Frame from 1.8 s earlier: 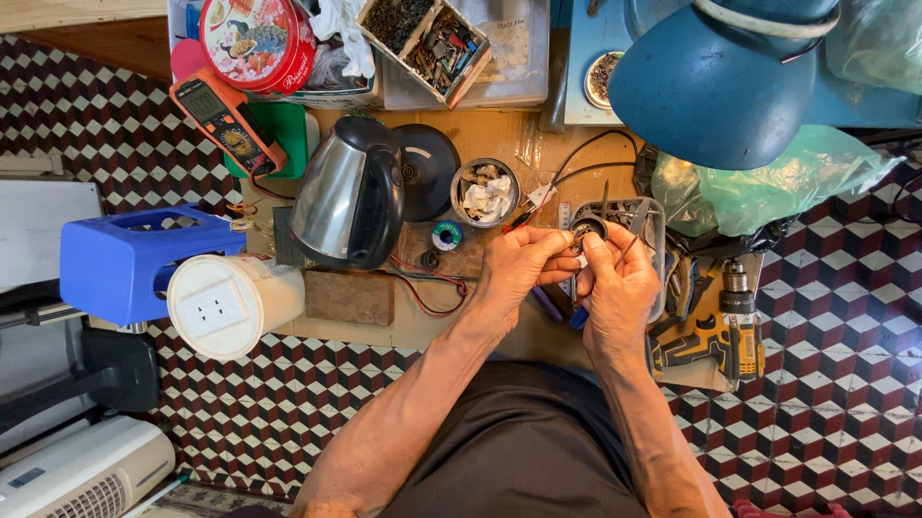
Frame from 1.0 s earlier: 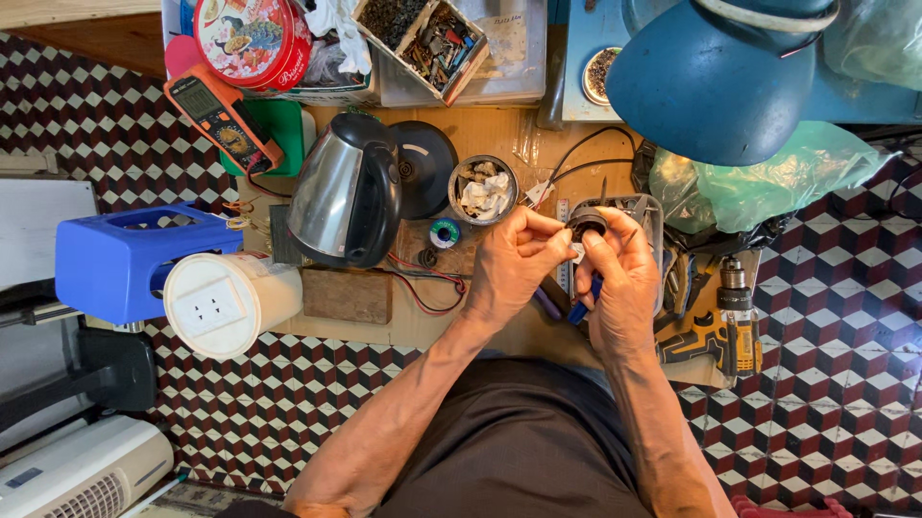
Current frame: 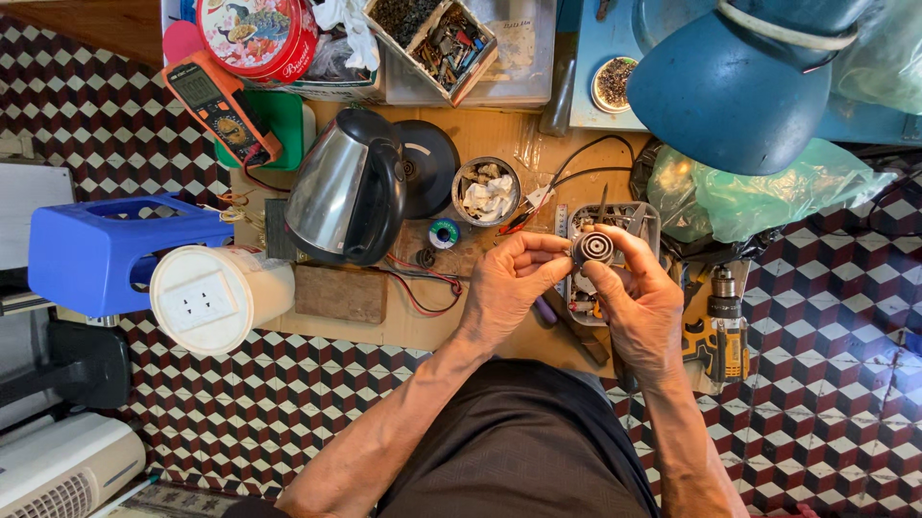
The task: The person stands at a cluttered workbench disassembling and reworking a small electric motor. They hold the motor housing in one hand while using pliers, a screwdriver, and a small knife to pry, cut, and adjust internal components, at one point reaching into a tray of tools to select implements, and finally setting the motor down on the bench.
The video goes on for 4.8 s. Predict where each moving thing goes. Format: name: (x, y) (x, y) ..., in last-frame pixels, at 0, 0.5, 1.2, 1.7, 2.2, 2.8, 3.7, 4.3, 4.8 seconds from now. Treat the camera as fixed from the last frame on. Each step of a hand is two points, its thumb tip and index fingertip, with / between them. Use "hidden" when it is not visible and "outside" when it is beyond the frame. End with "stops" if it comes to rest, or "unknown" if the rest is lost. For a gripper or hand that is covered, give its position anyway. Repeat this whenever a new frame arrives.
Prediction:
round black motor housing: (594, 248) (602, 224) hidden hidden hidden hidden hidden hidden hidden
left hand: (563, 263)/(565, 245) (572, 223)/(578, 202) (576, 185)/(568, 154) (572, 193)/(563, 164) (571, 190)/(564, 162) (567, 201)/(560, 172) (569, 199)/(560, 174) (563, 192)/(558, 175) (558, 194)/(558, 181)
right hand: (589, 268)/(599, 229) (593, 239)/(613, 205) (584, 188)/(591, 182) (581, 224)/(578, 206) (577, 209)/(582, 191) (574, 210)/(578, 194) stops

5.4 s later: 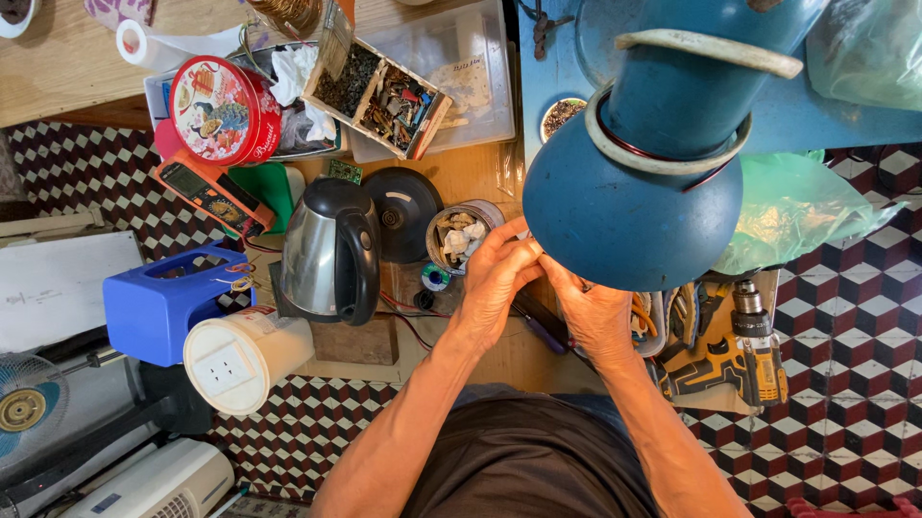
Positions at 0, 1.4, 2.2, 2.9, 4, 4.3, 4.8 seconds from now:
round black motor housing: hidden (569, 272) (590, 332) hidden (581, 342) (585, 337) (576, 338)
tiny metal contact piece: hidden hidden (550, 319) (548, 330) (553, 333) (552, 331) (553, 343)
left hand: (532, 244)/(532, 222) (536, 266)/(551, 254) (524, 315)/(540, 306) (520, 322)/(539, 321) (530, 335)/(544, 324) (523, 333)/(542, 322) (524, 338)/(536, 318)
right hand: (546, 257)/(554, 257) (566, 289)/(577, 255) (624, 332)/(591, 317) (568, 340)/(561, 324) (610, 320)/(574, 319) (612, 331)/(572, 302) (602, 329)/(582, 330)

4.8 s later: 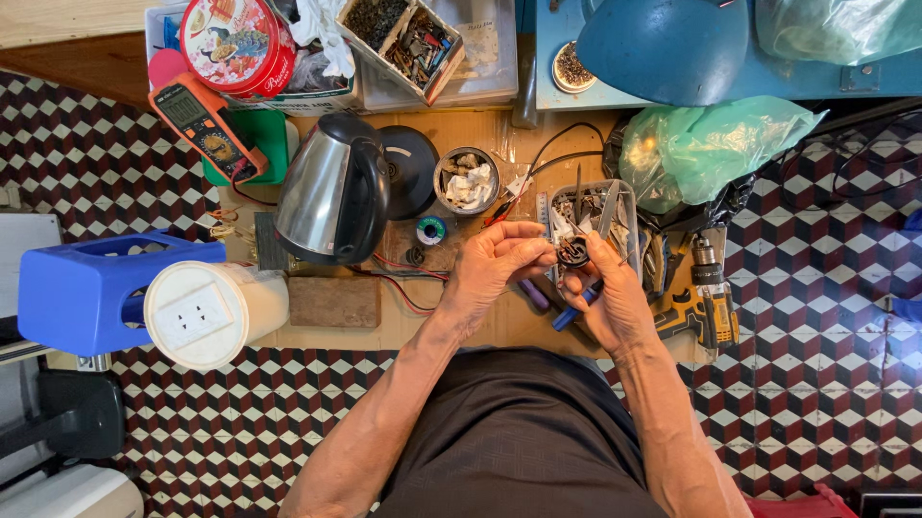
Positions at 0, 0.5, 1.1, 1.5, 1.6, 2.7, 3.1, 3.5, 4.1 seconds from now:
round black motor housing: (573, 252) (575, 256) (572, 256) (568, 258) (567, 258) (563, 260) (567, 262) (562, 263) (557, 263)
left hand: (532, 242)/(539, 233) (543, 248)/(550, 243) (547, 250)/(554, 246) (544, 250)/(550, 243) (545, 249)/(551, 242) (541, 250)/(541, 248) stops
right hand: (597, 239)/(578, 245) (602, 233)/(569, 244) (598, 229)/(560, 242) (595, 231)/(561, 243) (593, 232)/(561, 245) (588, 235)/(548, 243) (586, 239)/(551, 241) (581, 238)/(545, 242) (578, 237)/(544, 246)

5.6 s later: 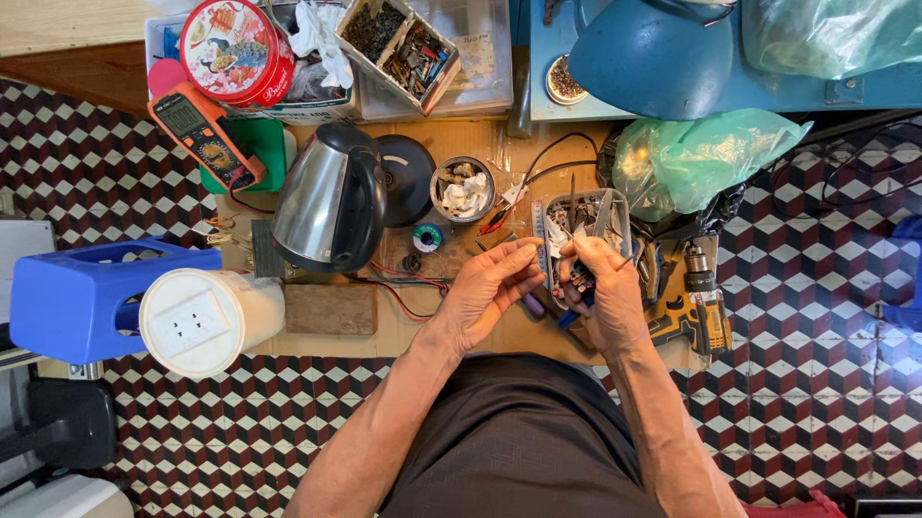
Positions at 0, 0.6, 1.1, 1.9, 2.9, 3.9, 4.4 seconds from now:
left hand: (522, 250)/(537, 244) (532, 260)/(543, 254) stops
right hand: (584, 243)/(566, 253) (566, 249)/(556, 263) (567, 256)/(558, 259) (562, 262)/(558, 269) (559, 269)/(551, 252) (551, 264)/(555, 258) (558, 261)/(549, 263)

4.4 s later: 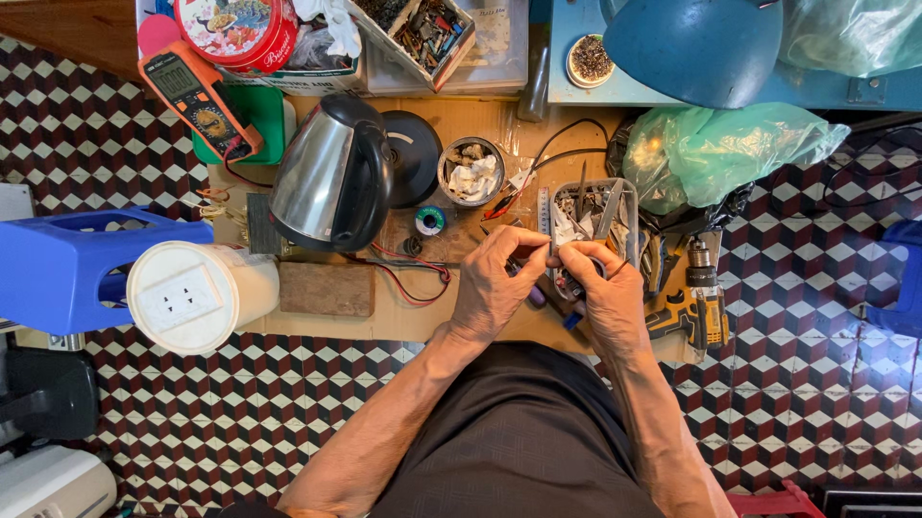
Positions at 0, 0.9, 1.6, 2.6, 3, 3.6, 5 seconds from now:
round black motor housing: (588, 275) (588, 279) (485, 286) stops
small blue-handled screwdriver: (573, 319) hidden hidden (504, 307) stops
tiny metal contact piece: (555, 249) (551, 257) hidden hidden hidden hidden (545, 187)
left hand: (546, 250)/(540, 240) (540, 267)/(538, 256) (399, 288)/(395, 281) (411, 274)/(406, 267) (451, 278)/(449, 279) (463, 277)/(464, 276) (540, 199)/(537, 186)
right hand: (569, 250)/(558, 252) (562, 267)/(563, 265) (482, 303)/(487, 268) (502, 337)/(508, 332) (588, 358)/(596, 345) (615, 261)/(615, 253) (559, 276)/(553, 289)

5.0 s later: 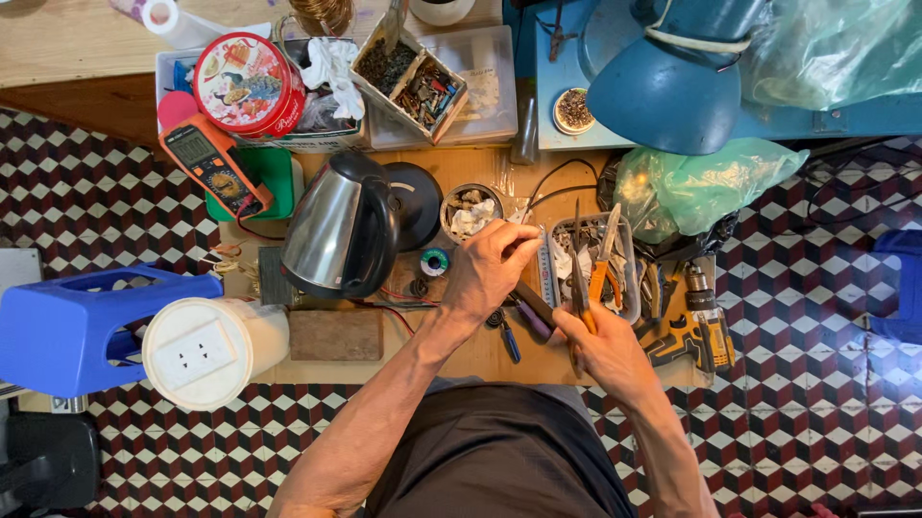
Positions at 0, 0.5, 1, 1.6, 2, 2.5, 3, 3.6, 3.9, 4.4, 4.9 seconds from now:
orange-handled needle-nose pliers: (582, 302) (579, 270) (579, 272) (572, 278) (572, 280) (569, 281) (568, 281) (569, 282) (565, 283) stops
left hand: (539, 245)/(535, 232) (546, 238)/(543, 226) (537, 242)/(535, 231) (535, 244)/(533, 233) (535, 245)/(533, 236) (536, 238)/(544, 239) (534, 240)/(540, 241) (540, 239)/(544, 237) (540, 239)/(549, 237) (541, 240)/(553, 242) (539, 241)/(553, 246)
right hand: (564, 315)/(559, 327) (580, 286)/(584, 268) (577, 286)/(579, 263) (572, 295)/(577, 271) (570, 292)/(577, 268) (560, 289)/(555, 292) (560, 295)/(561, 274) (557, 288)/(559, 301) (554, 290)/(558, 305) stops

